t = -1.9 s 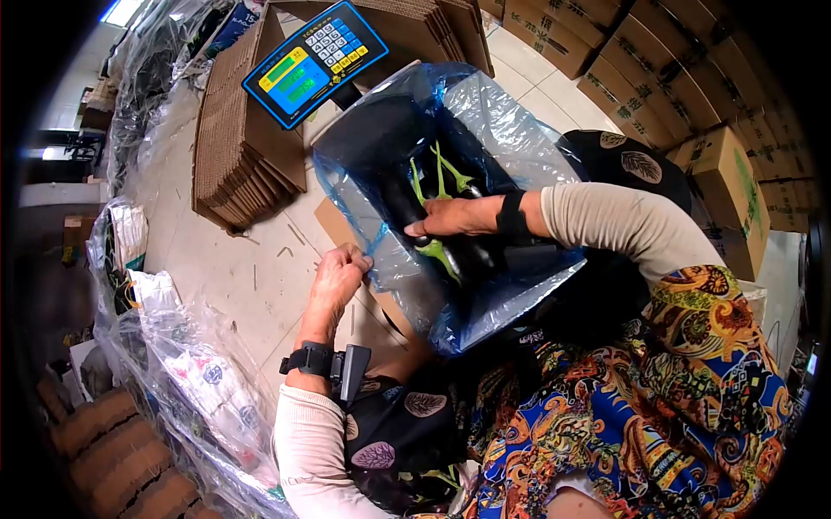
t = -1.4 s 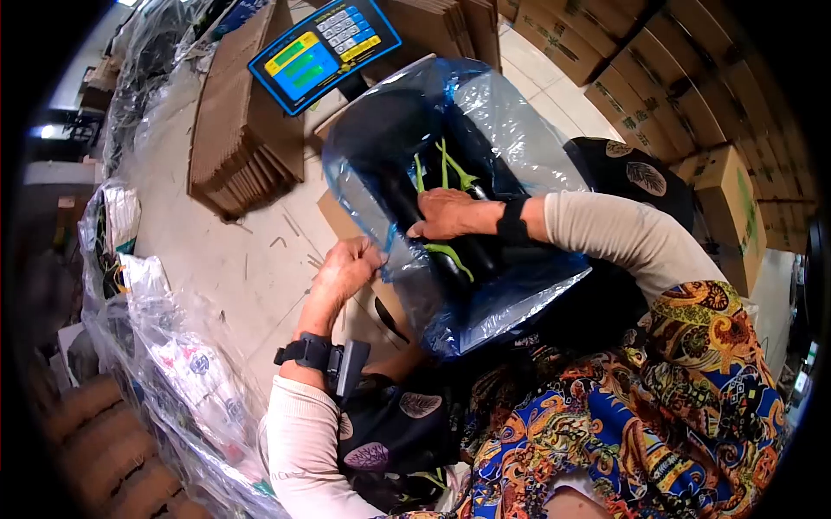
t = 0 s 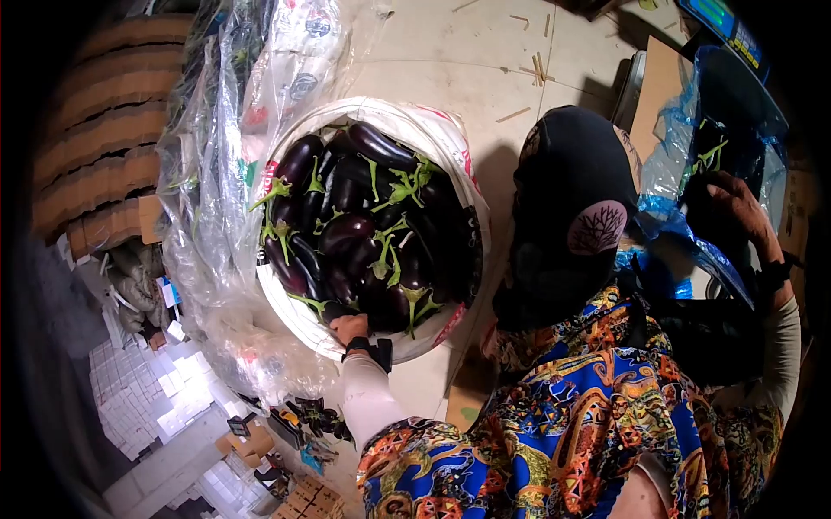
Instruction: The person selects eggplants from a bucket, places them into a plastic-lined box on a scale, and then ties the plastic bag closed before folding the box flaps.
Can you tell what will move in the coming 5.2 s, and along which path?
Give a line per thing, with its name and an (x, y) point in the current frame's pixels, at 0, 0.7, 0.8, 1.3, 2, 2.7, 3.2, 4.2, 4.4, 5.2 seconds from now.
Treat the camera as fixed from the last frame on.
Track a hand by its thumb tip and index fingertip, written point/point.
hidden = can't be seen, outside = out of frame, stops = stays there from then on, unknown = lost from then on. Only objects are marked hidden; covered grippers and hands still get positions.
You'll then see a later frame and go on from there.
plump reddish-purple eggplant: hidden (377, 263) (384, 262) (398, 207) stops
glossy black eggplant: hidden hidden hidden hidden hidden hidden (340, 165) (333, 70) (623, 36) (370, 143)
left hand: (365, 315)/(341, 319) (381, 271)/(384, 267) (384, 267)/(391, 261) (363, 225)/(366, 222) (334, 164)/(317, 166) (319, 152)/(315, 147) (329, 164)/(328, 163) (157, 190)/(170, 171) (678, 207)/(668, 167) (384, 197)/(364, 169)
right hand: (710, 186)/(705, 176) (709, 193)/(703, 186) (709, 197)/(702, 190) (713, 205)/(709, 198) (719, 218)/(715, 208) (719, 228)/(716, 216) (721, 229)/(718, 218) (712, 176)/(666, 162) (737, 84)/(691, 86) (657, 116)/(636, 114)

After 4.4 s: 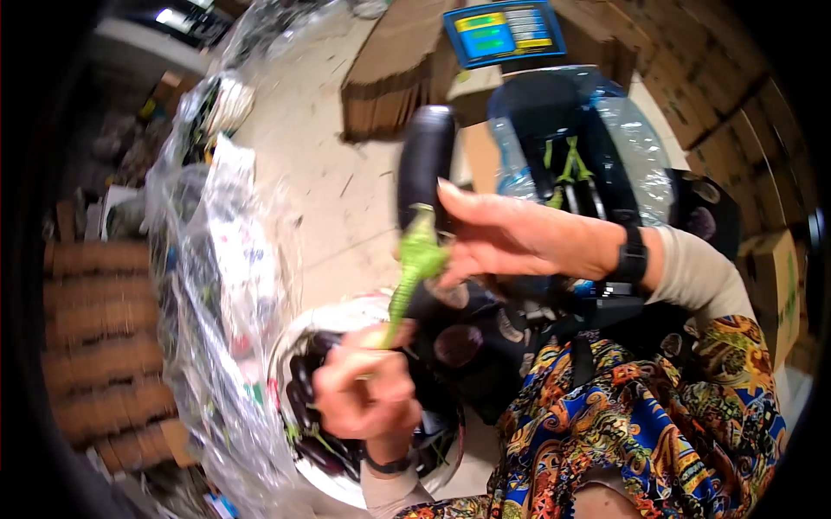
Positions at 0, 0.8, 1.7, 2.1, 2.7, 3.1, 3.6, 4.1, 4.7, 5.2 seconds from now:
long dark eggplant with a blemish: hidden hidden (339, 450) (350, 456) (357, 398) (453, 326) (571, 132) (595, 145) (566, 173) (563, 177)
glossy black eggplant: (425, 169) (321, 355) (335, 384) stops
left hand: (388, 368)/(375, 353) (337, 393)/(321, 378) (362, 459)/(353, 474) (369, 456)/(366, 465) (386, 442)/(404, 400) (383, 378)/(433, 339) (397, 254)/(429, 234) (429, 214)/(439, 202) (385, 221)/(391, 217) (409, 255)/(416, 253)
right hand: (443, 194)/(421, 236) (430, 263)/(429, 263) (537, 202)/(542, 201) (535, 209)/(546, 206) (482, 236)/(462, 218) (506, 288)/(457, 268) (593, 132)/(574, 150) (584, 152)/(582, 169) (562, 191)/(581, 193) (555, 217)/(579, 194)

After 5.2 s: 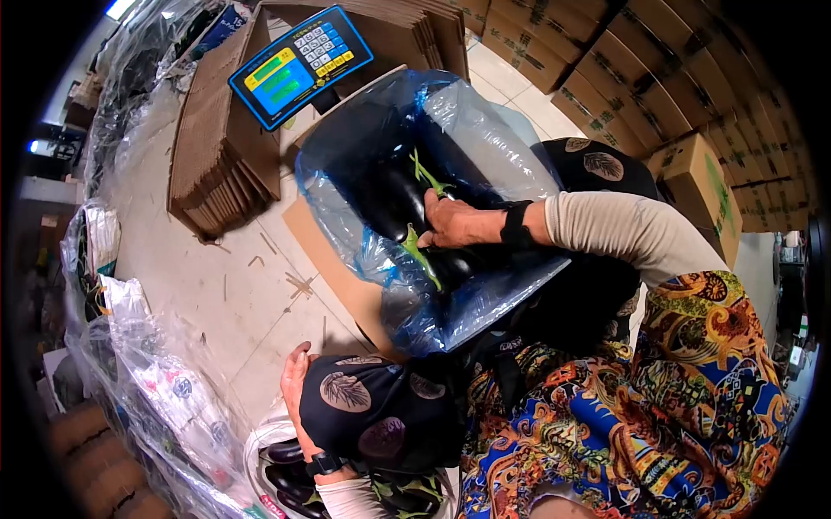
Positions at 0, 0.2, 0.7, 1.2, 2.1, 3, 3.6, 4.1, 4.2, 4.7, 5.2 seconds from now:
large purple eggplant: outside outside outside outside outside (317, 487) (299, 320) (394, 195) (401, 194) (415, 213) (412, 196)
left hand: (299, 352)/(306, 343) (305, 382)/(312, 373) (354, 516)/(355, 513) outside outside/(358, 516) outside/(312, 439) (316, 415)/(231, 406) (408, 275)/(363, 231) (408, 273)/(394, 237) (433, 250)/(410, 233) (413, 207)/(418, 217)
right hand: (419, 244)/(436, 205) (423, 249)/(438, 202) (452, 243)/(448, 234) (455, 225)/(452, 217) (429, 248)/(436, 228) (338, 433)/(332, 407) (393, 344)/(317, 275) (431, 125)/(385, 142) (437, 149)/(387, 149) (410, 163)/(401, 169) (449, 147)/(443, 104)

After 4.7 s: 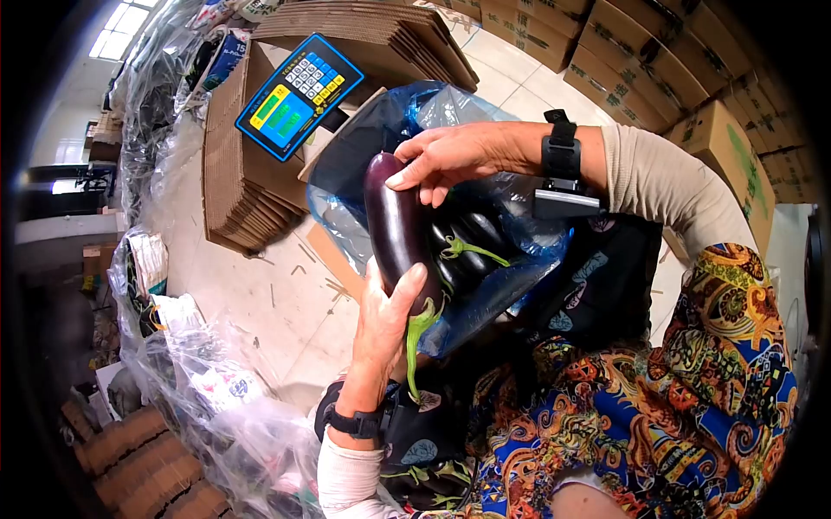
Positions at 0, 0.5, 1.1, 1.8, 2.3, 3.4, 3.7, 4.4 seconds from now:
long dark eggplant with a blemish: hidden (411, 208) (411, 208) (411, 208) (402, 205) (395, 222) (379, 194) (440, 208)
large purple eggplant: (397, 234) (401, 213) (446, 188) stops
left hand: (418, 265)/(408, 245) (408, 221)/(419, 227) (481, 212)/(419, 203) (473, 220)/(421, 198) (449, 243)/(406, 209) (405, 239)/(387, 223) (399, 256)/(344, 209) (472, 340)/(397, 221)
right hand: (391, 184)/(392, 185) (446, 149)/(435, 106) (453, 129)/(434, 95) (453, 135)/(429, 96) (442, 175)/(432, 166) (408, 193)/(420, 209) (404, 173)/(376, 167) (490, 159)/(407, 148)

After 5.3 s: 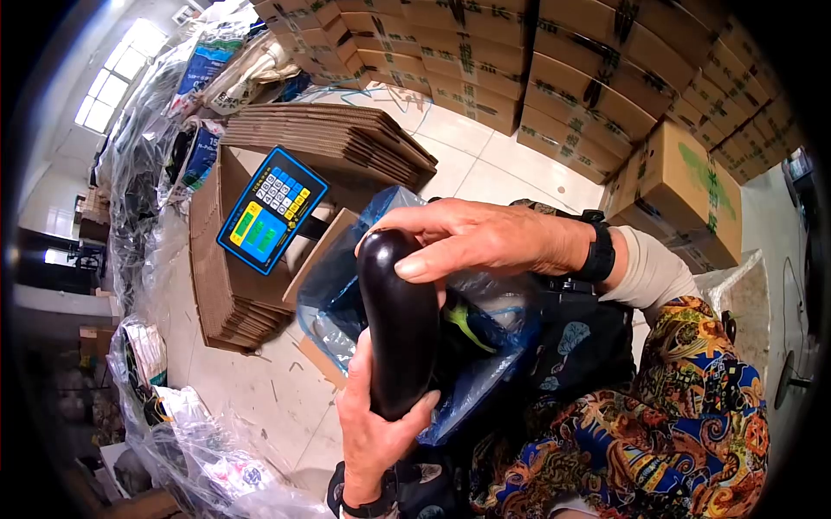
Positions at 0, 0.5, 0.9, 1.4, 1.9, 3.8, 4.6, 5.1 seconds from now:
long dark eggplant with a blemish: (399, 322) (389, 316) (387, 306) (302, 322) (201, 296) hidden hidden hidden
clear plastic sheet: (201, 467) (201, 467) (201, 467) (201, 467) (201, 467) outside outside outside
left hand: (433, 396)/(372, 326) (420, 403)/(379, 323) (417, 388)/(371, 318) (292, 397)/(314, 343) (167, 337)/(197, 309) outside (261, 492)/(266, 489) outside/(342, 518)
right hand: (407, 273)/(367, 264) (413, 243)/(361, 245) (416, 286)/(354, 240) (389, 251)/(374, 255) (400, 265)/(396, 275) (366, 313)/(371, 308) (347, 310)/(352, 308) (358, 306)/(362, 304)

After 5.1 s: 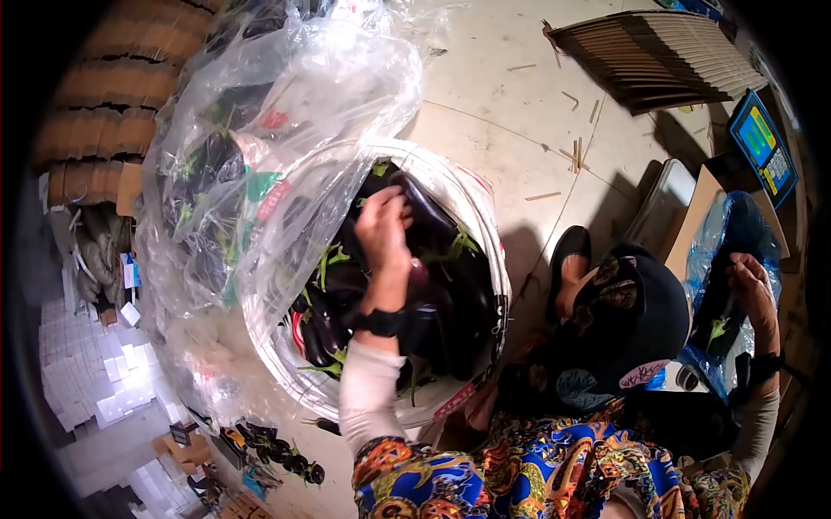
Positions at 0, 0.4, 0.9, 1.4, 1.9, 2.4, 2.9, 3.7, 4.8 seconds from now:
small dark purple eggplant: hidden hidden hidden hidden hidden hidden (365, 341) (304, 300) (303, 321)
dark purple eggplant with green cap: hidden hidden hidden (393, 366) (393, 366) (393, 366) (393, 366) (393, 366) (368, 351)
clear plastic sheet: (253, 169) (233, 166) (219, 206) stops
left hand: (399, 197)/(398, 189) (271, 176)/(258, 174) (283, 239)/(286, 235) (334, 339)/(333, 332) (341, 323)/(332, 317) (353, 339)/(333, 330) (382, 350)/(363, 334) (319, 332)/(305, 327) (377, 370)/(358, 345)
right hand: (739, 260)/(732, 257) (736, 263)/(730, 259) (742, 274)/(736, 270) (731, 265)/(723, 261) (733, 285)/(726, 280) (728, 288)/(721, 283) (731, 299)/(725, 294) stops

